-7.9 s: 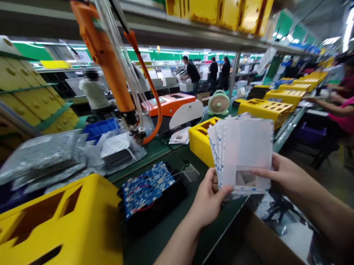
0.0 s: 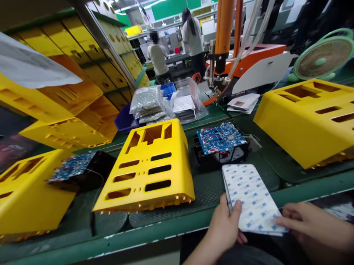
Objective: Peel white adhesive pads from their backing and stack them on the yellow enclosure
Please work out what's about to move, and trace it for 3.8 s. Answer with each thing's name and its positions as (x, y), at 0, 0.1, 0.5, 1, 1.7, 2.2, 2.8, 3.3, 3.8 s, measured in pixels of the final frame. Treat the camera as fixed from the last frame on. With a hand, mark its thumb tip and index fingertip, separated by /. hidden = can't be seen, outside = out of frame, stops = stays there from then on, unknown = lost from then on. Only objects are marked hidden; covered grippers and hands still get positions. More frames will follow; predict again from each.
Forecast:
stack of white adhesive pads: (252, 199) (251, 201) (239, 184) stops
white adhesive pad with window: hidden hidden (263, 197) (288, 211) (288, 208) (287, 207) (288, 204) (288, 206) (272, 196)
left hand: (239, 203)/(234, 198) (238, 204)/(231, 195) (242, 212)/(240, 216) (266, 230)/(268, 230) (260, 221)/(248, 220) (258, 214)/(247, 217) (261, 223)/(249, 218) (263, 217)/(250, 212) (260, 202)/(265, 200)

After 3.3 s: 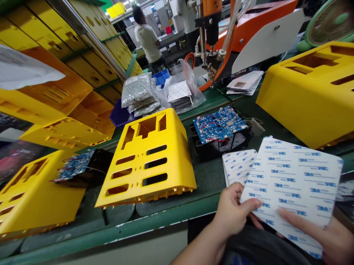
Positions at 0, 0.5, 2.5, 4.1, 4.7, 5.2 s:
stack of white adhesive pads: (238, 167) (238, 167) (238, 167) (238, 167) (238, 167) (253, 182)
white adhesive pad with window: (291, 191) (275, 181) (287, 174) (301, 204) (312, 190) outside
left hand: (264, 204)/(251, 199) (262, 189)/(266, 186) (277, 192)/(281, 192) (271, 198)/(274, 211) (280, 195)/(288, 201) (241, 194)/(227, 178)
right hand: (285, 209)/(281, 188) (289, 199)/(299, 175) (298, 224)/(277, 210) unknown

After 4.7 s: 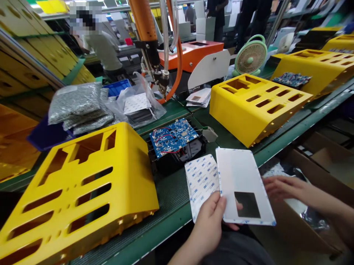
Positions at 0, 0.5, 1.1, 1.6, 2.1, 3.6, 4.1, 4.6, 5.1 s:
stack of white adhesive pads: (202, 183) (211, 189) (194, 184) (194, 184) (194, 184) (194, 184) (209, 191) (185, 186) (185, 186)
white adhesive pad with window: (243, 185) (280, 100) (253, 104) (253, 104) (253, 104) (253, 104) (253, 104) hidden hidden
white adhesive pad with window: hidden hidden (216, 191) (224, 187) (221, 185) (239, 185) (246, 146) (253, 103) (253, 103)
left hand: (227, 197)/(234, 199) (202, 205)/(189, 190) (207, 200)/(204, 198) (220, 209)/(219, 195) (217, 205)/(216, 191) (221, 201)/(223, 192) (199, 201)/(189, 195) (196, 196)/(195, 202) (208, 202)/(211, 192)
right hand: (275, 181)/(263, 184) (294, 103)/(295, 101) (227, 212)/(221, 194) (229, 222)/(217, 217) (228, 224)/(216, 219) unknown

